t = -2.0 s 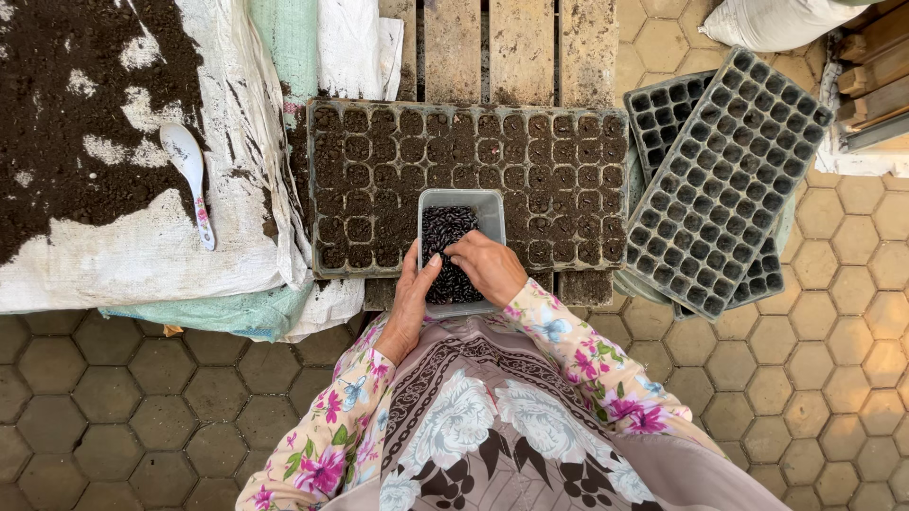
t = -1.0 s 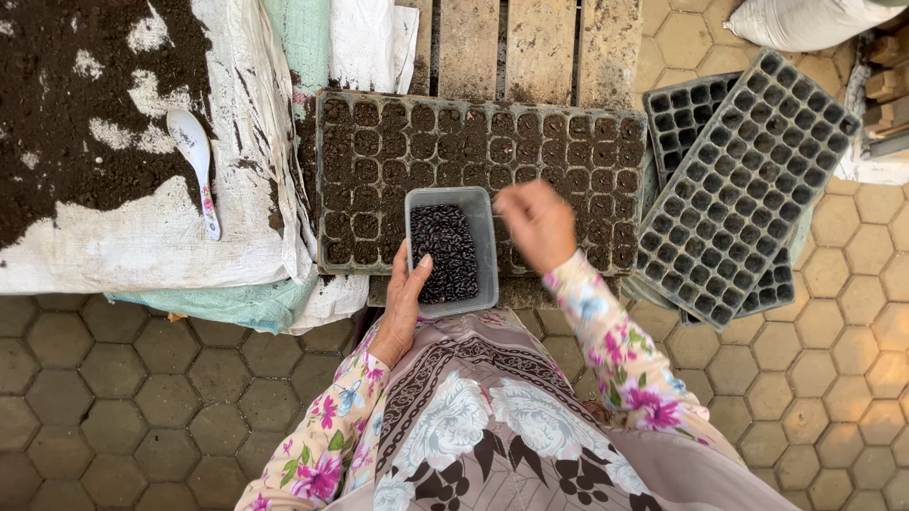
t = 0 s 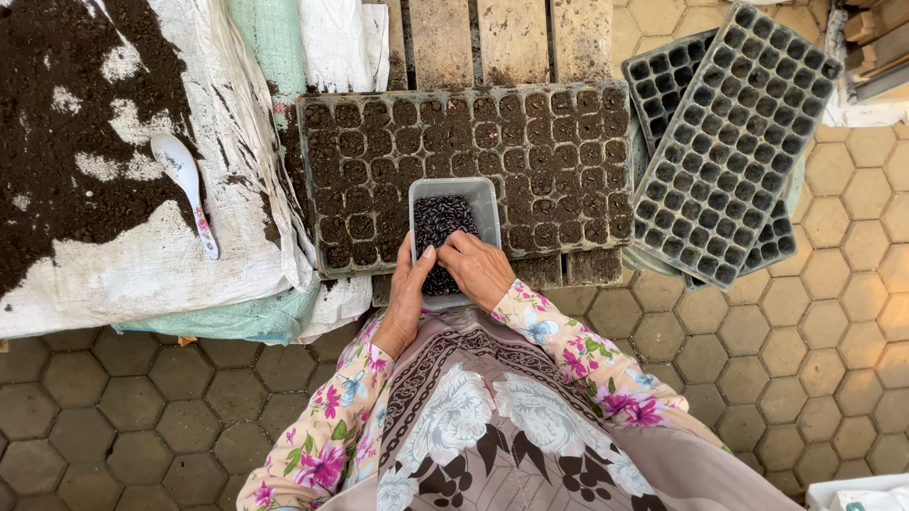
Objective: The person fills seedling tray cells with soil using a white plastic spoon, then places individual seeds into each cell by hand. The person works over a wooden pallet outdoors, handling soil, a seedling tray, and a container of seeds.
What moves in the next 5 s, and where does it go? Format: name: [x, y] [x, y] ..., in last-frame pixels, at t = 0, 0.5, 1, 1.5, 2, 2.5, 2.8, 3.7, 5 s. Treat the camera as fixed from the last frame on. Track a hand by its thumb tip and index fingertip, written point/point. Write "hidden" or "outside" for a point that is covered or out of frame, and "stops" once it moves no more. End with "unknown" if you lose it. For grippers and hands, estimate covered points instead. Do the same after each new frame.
clear plastic container of black seeds: [454, 241] [423, 235] [426, 235] [462, 242] [445, 235] [435, 233] [444, 232] [454, 249] [458, 252]
left hand: [427, 250]/[416, 230] [399, 249]/[391, 231] [400, 248]/[389, 228] [436, 249]/[421, 229] [422, 246]/[409, 226] [412, 246]/[401, 224] [421, 243]/[406, 221] [428, 253]/[421, 232] [435, 257]/[423, 233]
right hand: [444, 264]/[443, 256] [511, 162]/[512, 156] [507, 159]/[508, 153] [456, 249]/[456, 238] [501, 215]/[499, 207] [515, 186]/[518, 183] [519, 196]/[519, 190] [498, 236]/[500, 228] [463, 252]/[461, 240]

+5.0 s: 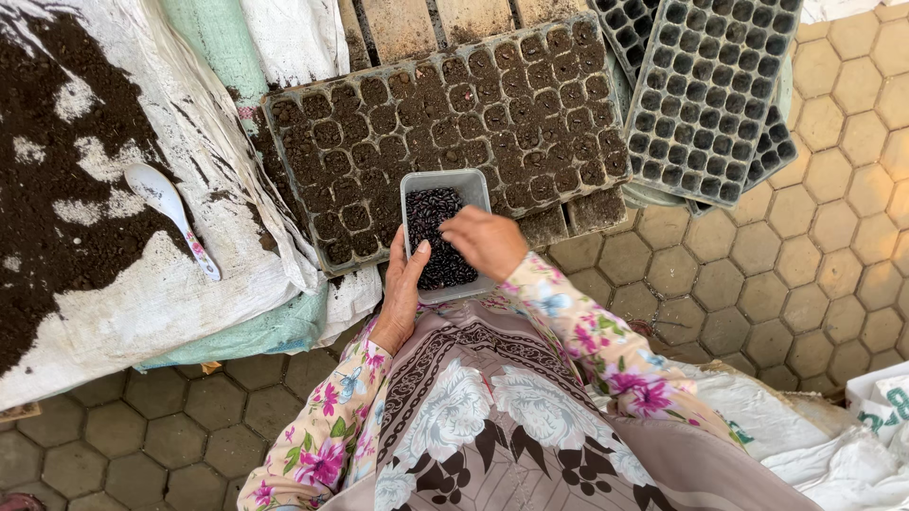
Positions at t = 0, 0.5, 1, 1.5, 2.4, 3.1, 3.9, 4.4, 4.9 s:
clear plastic container of black seeds: [447, 234] [435, 246] [425, 238] [430, 233] [411, 220] [418, 211] stops
left hand: [424, 244]/[409, 222] [409, 254]/[403, 230] [401, 249]/[395, 227] [407, 246]/[394, 226] [389, 239]/[377, 220] [397, 229]/[377, 217] [406, 225]/[388, 211] stops
right hand: [452, 233]/[448, 221] [423, 253]/[420, 245] [531, 195]/[532, 189] [529, 193]/[527, 185] [446, 111]/[444, 110] [426, 175]/[424, 167] [430, 213]/[432, 206] [438, 206]/[431, 202] [417, 217]/[422, 208]

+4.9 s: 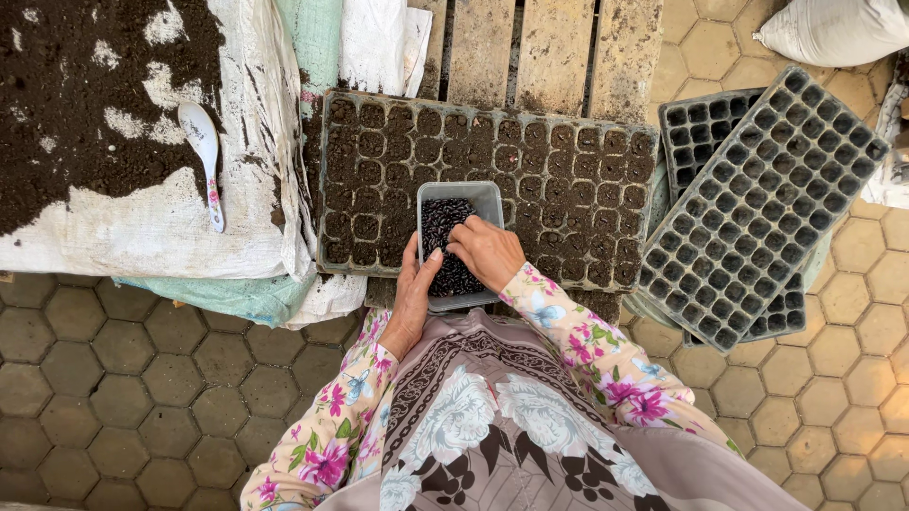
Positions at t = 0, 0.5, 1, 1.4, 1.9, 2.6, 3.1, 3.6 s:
clear plastic container of black seeds: [460, 244] [439, 245] [437, 243] [442, 244] [440, 246] [436, 248] stops
left hand: [436, 253]/[421, 233] [415, 256]/[400, 238] [413, 254]/[399, 235] [417, 254]/[405, 233] [416, 255]/[404, 234] [406, 256]/[399, 234] stops
right hand: [450, 249]/[457, 242] [514, 156]/[508, 149] [513, 162]/[512, 153] [514, 160]/[519, 159] [457, 229]/[462, 228] [418, 260]/[422, 256] [531, 179]/[533, 177] [511, 178]/[515, 175]

